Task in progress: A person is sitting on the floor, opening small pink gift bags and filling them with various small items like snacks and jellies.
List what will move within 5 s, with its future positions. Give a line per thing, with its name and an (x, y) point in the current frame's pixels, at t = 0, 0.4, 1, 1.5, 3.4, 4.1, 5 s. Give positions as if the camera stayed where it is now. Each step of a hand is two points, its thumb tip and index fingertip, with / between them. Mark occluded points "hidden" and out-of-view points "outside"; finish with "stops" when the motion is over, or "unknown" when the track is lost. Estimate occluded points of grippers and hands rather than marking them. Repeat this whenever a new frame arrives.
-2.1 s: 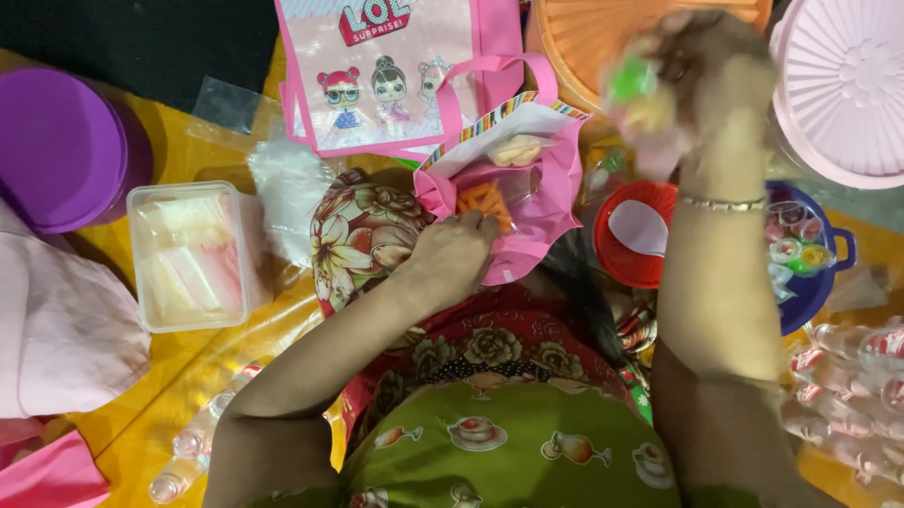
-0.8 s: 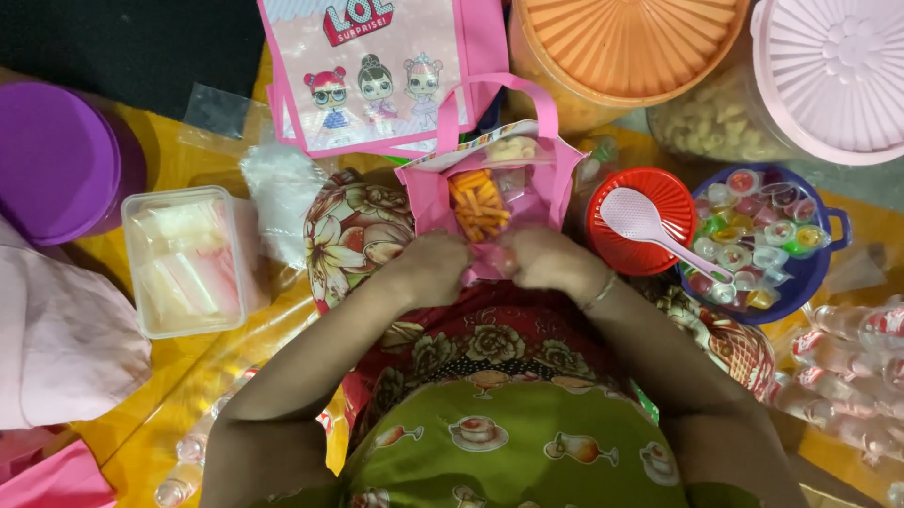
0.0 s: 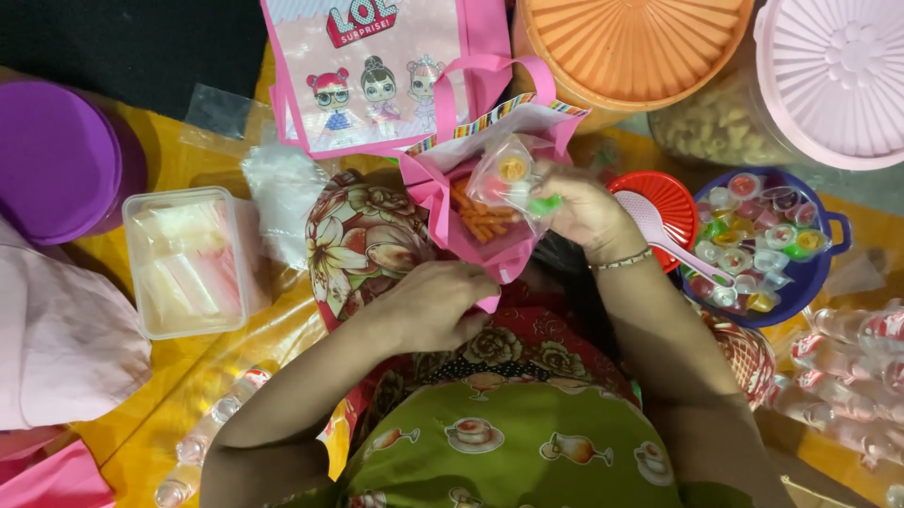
pink gift bag: (487, 190) (488, 189) (508, 174) (500, 188) (489, 186) stops
clear packet of jelly cups: (511, 179) (494, 175) (487, 165) (481, 157) (470, 174) hidden hidden
small clear water bottle: hidden hidden hidden hidden hidden (431, 180) (461, 202)
left hand: (481, 320)/(486, 306) (482, 319)/(494, 299) (501, 305)/(499, 268) (449, 221)/(443, 186) (418, 228)/(408, 180) (424, 218)/(402, 163) (412, 213)/(398, 162)
right hand: (527, 195)/(514, 175) (479, 167)/(501, 149) (471, 176)/(483, 159) (463, 168)/(482, 159) unknown

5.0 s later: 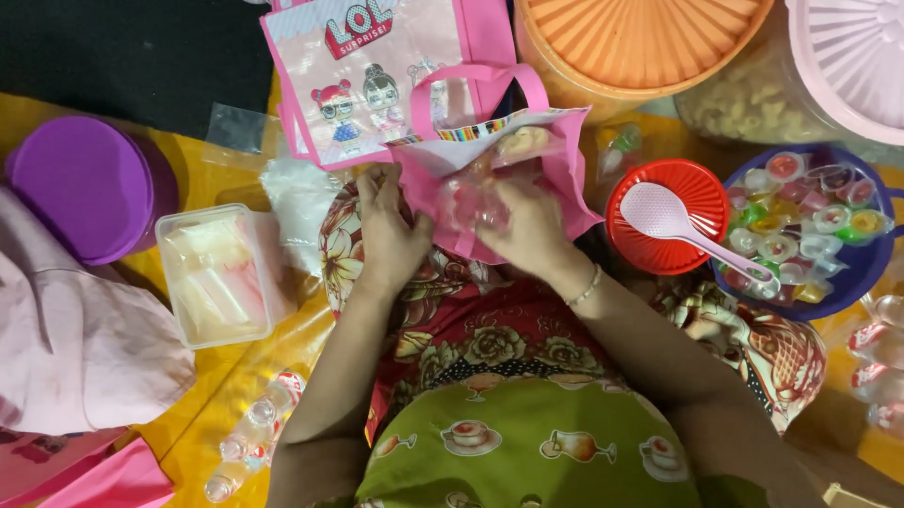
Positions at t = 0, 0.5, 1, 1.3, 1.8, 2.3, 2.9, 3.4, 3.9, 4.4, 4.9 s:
pink gift bag: (494, 181) (498, 190) (487, 195) (499, 195) (506, 199) (499, 198) (501, 206) (504, 200) (498, 198) (520, 190) (510, 174)
small clear water bottle: (469, 202) (459, 203) (451, 205) (451, 205) (451, 205) (451, 205) (451, 205) (451, 205) (451, 205) hidden hidden
left hand: (419, 217)/(402, 167) (432, 224)/(416, 163) (417, 191)/(390, 154) (479, 169)/(480, 130) (482, 178)/(472, 170) (476, 267)/(464, 230) (498, 333)/(523, 325) (512, 336)/(527, 327) (518, 315)/(537, 277) (481, 182)/(481, 179) (487, 185)/(485, 187)
right hand: (469, 221)/(480, 189) (444, 213)/(444, 200) (510, 256)/(506, 236) (522, 263)/(515, 248) (500, 276)/(506, 271) (526, 252)/(520, 243) (547, 289)/(554, 274) (516, 267)/(519, 265) (505, 257)/(512, 263) (517, 236)/(517, 239) (511, 188)/(504, 187)

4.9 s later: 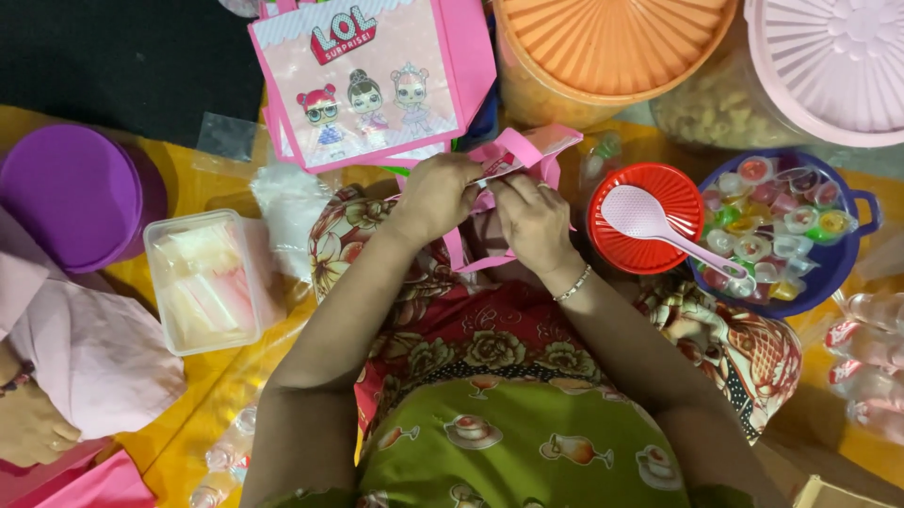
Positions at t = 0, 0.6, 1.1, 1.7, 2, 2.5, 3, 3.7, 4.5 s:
left hand: (475, 188)/(473, 190) (481, 180)/(476, 184) (479, 190)/(471, 198) (487, 204)/(478, 203) (473, 204)/(468, 206) (472, 209)/(466, 199) (480, 201)/(474, 190) (486, 194)/(483, 193) (457, 178)/(443, 187)
right hand: (498, 190)/(492, 189) (494, 186)/(490, 184) (490, 181)/(491, 184) (495, 184)/(500, 184) (485, 187)/(494, 183) (477, 191)/(489, 194) (482, 193)/(494, 193) (521, 196)/(529, 169) (595, 181)/(603, 160)

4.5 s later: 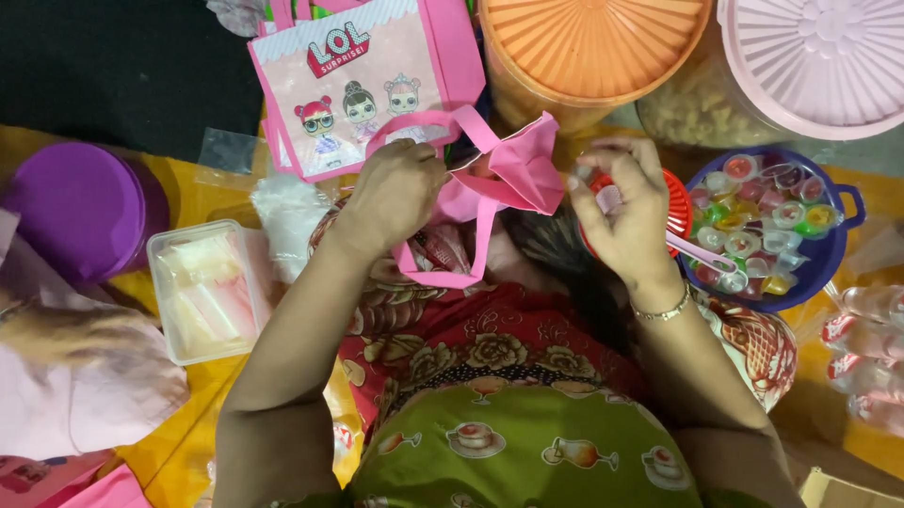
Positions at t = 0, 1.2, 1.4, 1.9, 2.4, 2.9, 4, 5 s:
pink gift bag: (483, 176) (488, 177) (492, 174) (469, 180) (471, 177) (481, 177) (484, 191) (514, 177)
left hand: (443, 180)/(431, 189) (479, 181)/(468, 177) (496, 184)/(485, 158) (437, 175)/(449, 171) (445, 174)/(443, 174) (436, 192)/(428, 148) (378, 179)/(377, 156) (465, 219)/(482, 205)
right hand: (572, 176)/(579, 155) (537, 171)/(525, 161) (526, 166)/(527, 166) (519, 183)/(520, 168) (521, 189)/(536, 137) (525, 143)/(519, 131) (490, 179)/(486, 176) (546, 165)/(522, 143)

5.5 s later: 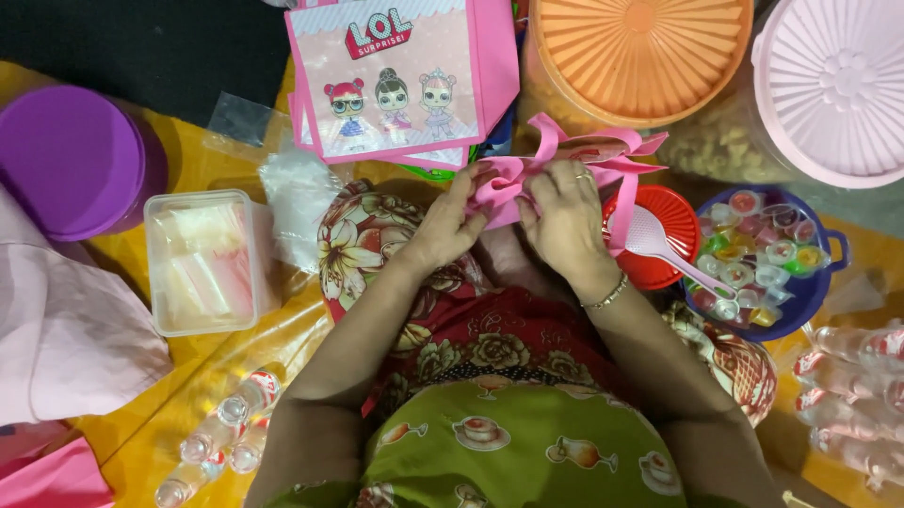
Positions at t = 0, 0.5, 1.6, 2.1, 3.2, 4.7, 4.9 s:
pink gift bag: (551, 172) (549, 173) (567, 176) (557, 180) (550, 182) (526, 186) (531, 178)
left hand: (492, 212)/(493, 165) (501, 221)/(474, 175) (492, 211)/(488, 209) (499, 213)/(493, 205) (475, 200)/(467, 183) (483, 186)/(468, 183) (477, 173)/(459, 171)
right hand: (524, 199)/(528, 186) (531, 198)/(529, 194) (515, 231)/(507, 184) (547, 185)/(547, 174) (532, 173)/(531, 172) (553, 164)/(560, 114) (644, 172)/(650, 116)

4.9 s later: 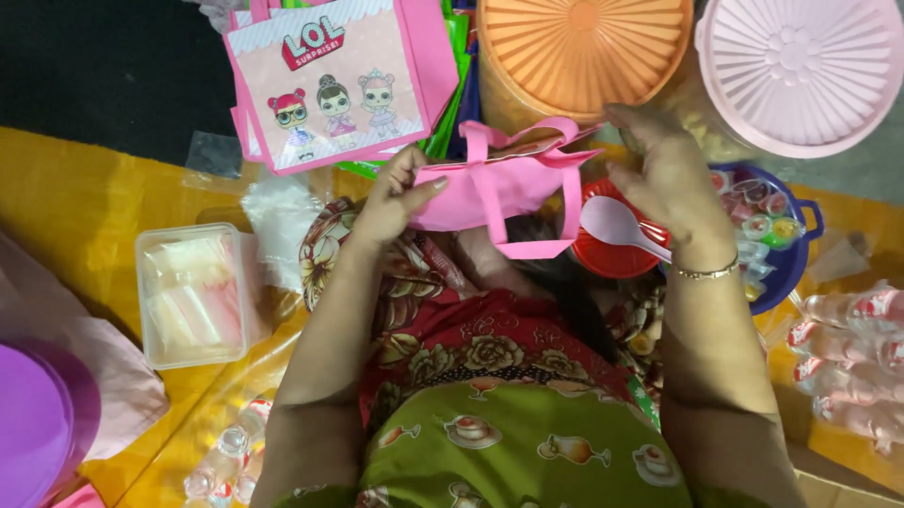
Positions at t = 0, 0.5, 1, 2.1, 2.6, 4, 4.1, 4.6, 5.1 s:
pink gift bag: (494, 183) (477, 193) (466, 206) (484, 240) (513, 239) (517, 262) (522, 251) (537, 248) (556, 159)
left hand: (441, 183)/(423, 184) (419, 188)/(399, 184) (369, 167)/(357, 179) (428, 229)/(415, 212) (463, 245)/(459, 250) (492, 323)/(524, 330) (484, 291)/(515, 304) (503, 200)/(537, 208) (590, 200)/(582, 100)
right hand: (600, 167)/(597, 113) (553, 194)/(548, 145) (559, 189)/(563, 182) (553, 240)/(564, 239) (534, 229)/(545, 239) (580, 306)/(575, 304) (569, 289)/(563, 281) (578, 208)/(599, 162) (535, 319)/(643, 198)

